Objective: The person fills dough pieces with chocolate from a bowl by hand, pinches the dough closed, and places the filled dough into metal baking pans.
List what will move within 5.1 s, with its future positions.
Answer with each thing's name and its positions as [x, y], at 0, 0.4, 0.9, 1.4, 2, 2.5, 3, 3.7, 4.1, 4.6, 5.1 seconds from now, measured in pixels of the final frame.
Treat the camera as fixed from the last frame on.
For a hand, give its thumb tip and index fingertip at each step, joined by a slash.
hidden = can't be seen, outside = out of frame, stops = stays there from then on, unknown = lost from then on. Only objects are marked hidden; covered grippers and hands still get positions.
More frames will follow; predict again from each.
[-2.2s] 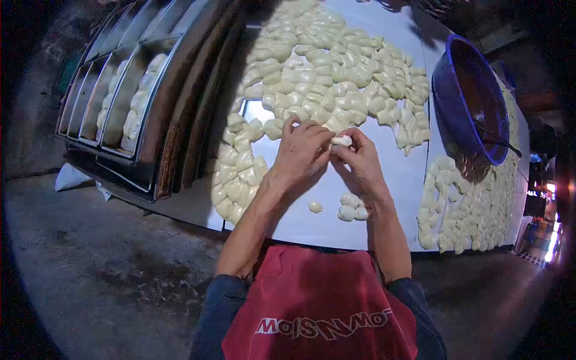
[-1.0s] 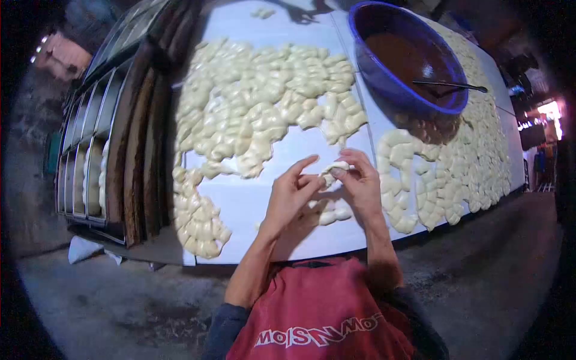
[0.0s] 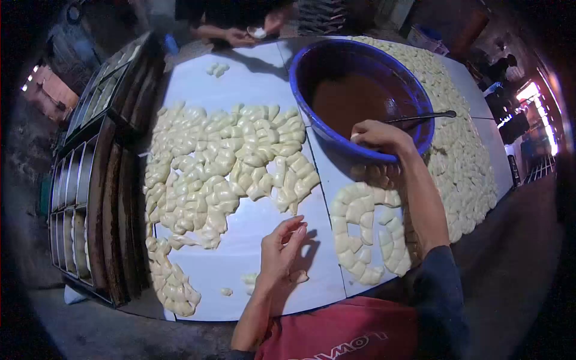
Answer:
dough piece: [356, 137] [349, 136] [331, 168] [268, 226] [267, 232] [274, 239] [283, 248] [297, 270] [290, 271] hidden hidden
cluster of filled dough balls: [256, 283] [256, 283] [256, 283] [256, 283] [256, 283] [256, 283] [256, 283] [256, 283] [256, 283] [248, 293] [90, 302]
left hand: [304, 229]/[301, 217] [322, 224]/[320, 213] [309, 195]/[321, 185] [266, 230]/[271, 223] [263, 232]/[269, 226] [271, 235]/[277, 228] [284, 250]/[285, 238] [281, 289]/[278, 268] [266, 299]/[257, 263] [256, 291]/[256, 276] [112, 306]/[100, 287]
right hand: [356, 145]/[356, 142] [348, 139]/[349, 137] [332, 147]/[329, 148] [276, 237]/[272, 222] [272, 240]/[271, 228] [281, 246]/[280, 234] [288, 241]/[292, 233] [306, 271]/[304, 264] [295, 283]/[296, 256] [276, 286]/[269, 273] [115, 294]/[104, 273]

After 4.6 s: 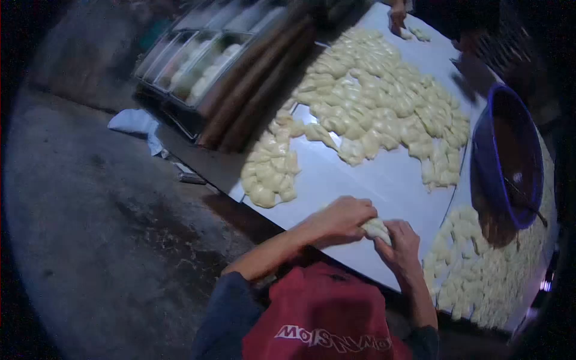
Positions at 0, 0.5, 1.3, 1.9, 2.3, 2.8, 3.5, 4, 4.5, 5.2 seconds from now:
cluster of filled dough balls: [373, 229] [167, 110] [156, 62] [168, 66] stops
dough piece: hidden hidden hidden hidden hidden [308, 166] [322, 190] [357, 188] [427, 201] [514, 182]
left hand: [364, 231]/[372, 218] [215, 139]/[215, 110] [164, 74]/[160, 68] [146, 159]/[151, 142] [271, 166]/[272, 156] [279, 175]/[289, 154] [286, 184]/[292, 172] [348, 194]/[353, 187] [420, 196]/[416, 149] [458, 216]/[459, 192]
right hand: [378, 240]/[384, 224] [242, 128]/[245, 98] [181, 51]/[180, 54] [304, 107]/[309, 106] [290, 173]/[299, 149] [306, 175]/[308, 155] [327, 202]/[319, 192] [357, 187]/[356, 182] [416, 205]/[427, 196] [524, 180]/[522, 179]

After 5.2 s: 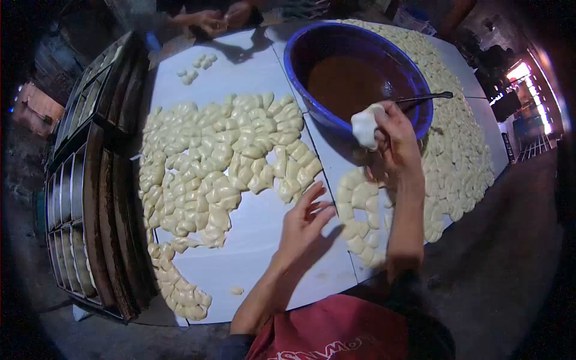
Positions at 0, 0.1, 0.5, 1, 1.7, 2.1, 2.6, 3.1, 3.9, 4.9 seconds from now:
dough piece: [365, 126] [367, 114] [346, 116] [338, 131] [253, 211] [244, 223] [255, 245] [258, 259] stops
dough piece: hidden hidden hidden hidden hidden hidden hidden hidden [195, 296] [239, 271]
left hand: [331, 211]/[319, 186] [314, 211]/[311, 196] [301, 221]/[300, 208] [309, 186]/[319, 178] [242, 224]/[245, 212] [233, 238]/[237, 226] [244, 257]/[248, 245] [202, 275]/[196, 259] [197, 303]/[189, 294] [237, 281]/[218, 254]
right hand: [377, 110]/[374, 109] [367, 100]/[365, 102] [343, 122]/[344, 116] [334, 109]/[330, 112] [250, 230]/[248, 221] [244, 250]/[236, 236] [247, 244]/[253, 247] [250, 271]/[249, 258] [195, 294]/[195, 293] [237, 269]/[240, 260]

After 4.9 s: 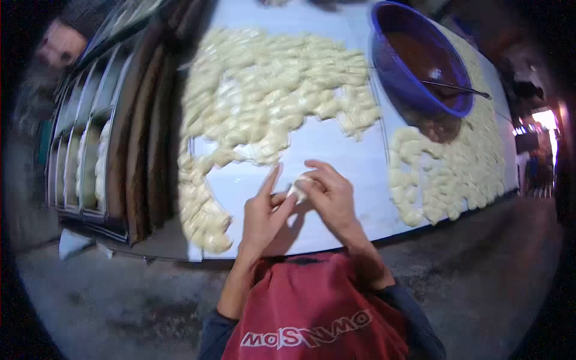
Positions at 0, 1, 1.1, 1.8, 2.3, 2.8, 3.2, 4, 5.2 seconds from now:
dough piece: [300, 188] [410, 81] [410, 77] [359, 122] [323, 146] [327, 140] [328, 161] [308, 177] hidden
left hand: [294, 200]/[275, 168] [375, 146]/[371, 130] [371, 148]/[368, 134] [346, 124]/[350, 125] [320, 134]/[318, 129] [322, 141]/[319, 139] [324, 158]/[328, 148] [270, 159]/[264, 148] [231, 198]/[226, 189]
right hand: [303, 183]/[304, 176] [411, 80]/[410, 82] [408, 82]/[407, 84] [368, 128]/[364, 116] [326, 136]/[321, 132] [329, 139]/[326, 135] [327, 152]/[335, 146] [317, 179]/[315, 173] [247, 201]/[241, 191]

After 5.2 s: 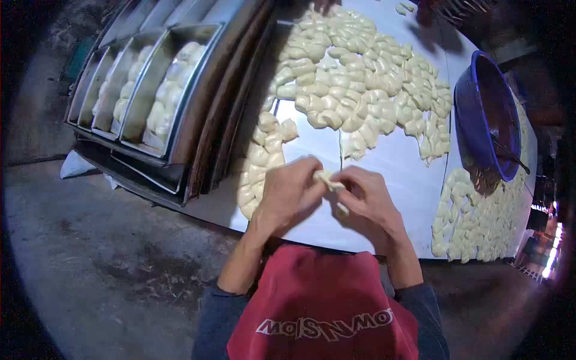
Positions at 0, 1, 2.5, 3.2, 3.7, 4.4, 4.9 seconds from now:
dough piece: [327, 180] [359, 192] [352, 180] [378, 190] [364, 186] [360, 194] [380, 197]
left hand: [322, 182]/[316, 170] [350, 200]/[340, 174] [191, 227]/[199, 221] [370, 195]/[370, 179] [365, 198]/[362, 155] [350, 205]/[356, 197] [321, 202]/[318, 191]
right hand: [339, 191]/[334, 178] [372, 192]/[358, 192] [355, 185]/[351, 178] [382, 190]/[375, 187] [379, 178]/[366, 177] [366, 183]/[356, 185] [412, 180]/[390, 194]

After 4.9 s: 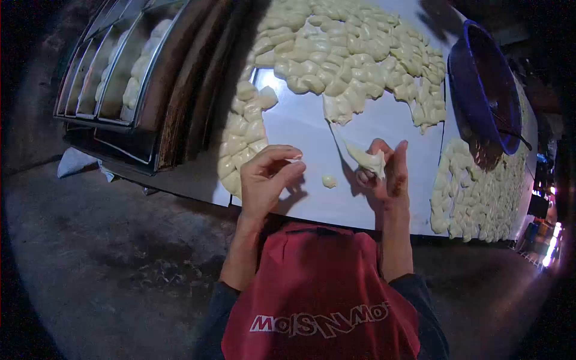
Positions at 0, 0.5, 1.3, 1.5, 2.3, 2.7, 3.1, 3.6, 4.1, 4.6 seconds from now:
dough piece: [368, 160] [365, 161] [331, 148] [331, 153] [348, 163] [371, 153] [401, 151] [497, 136] [480, 108] [501, 108]
left hand: [301, 167]/[297, 154] [351, 161]/[352, 146] [164, 205]/[186, 194] [202, 202]/[192, 192] [323, 148]/[331, 127] [369, 169]/[362, 134] [409, 158]/[399, 115] [455, 179]/[455, 144] [421, 167]/[417, 152] [446, 158]/[441, 145]
right hand: [402, 140]/[378, 158] [369, 155]/[372, 158] [327, 147]/[329, 145] [327, 156]/[325, 152] [353, 162]/[350, 158] [379, 152]/[373, 140] [399, 157]/[408, 146] [507, 133]/[501, 132] [478, 117]/[476, 114] [505, 94]/[500, 94]

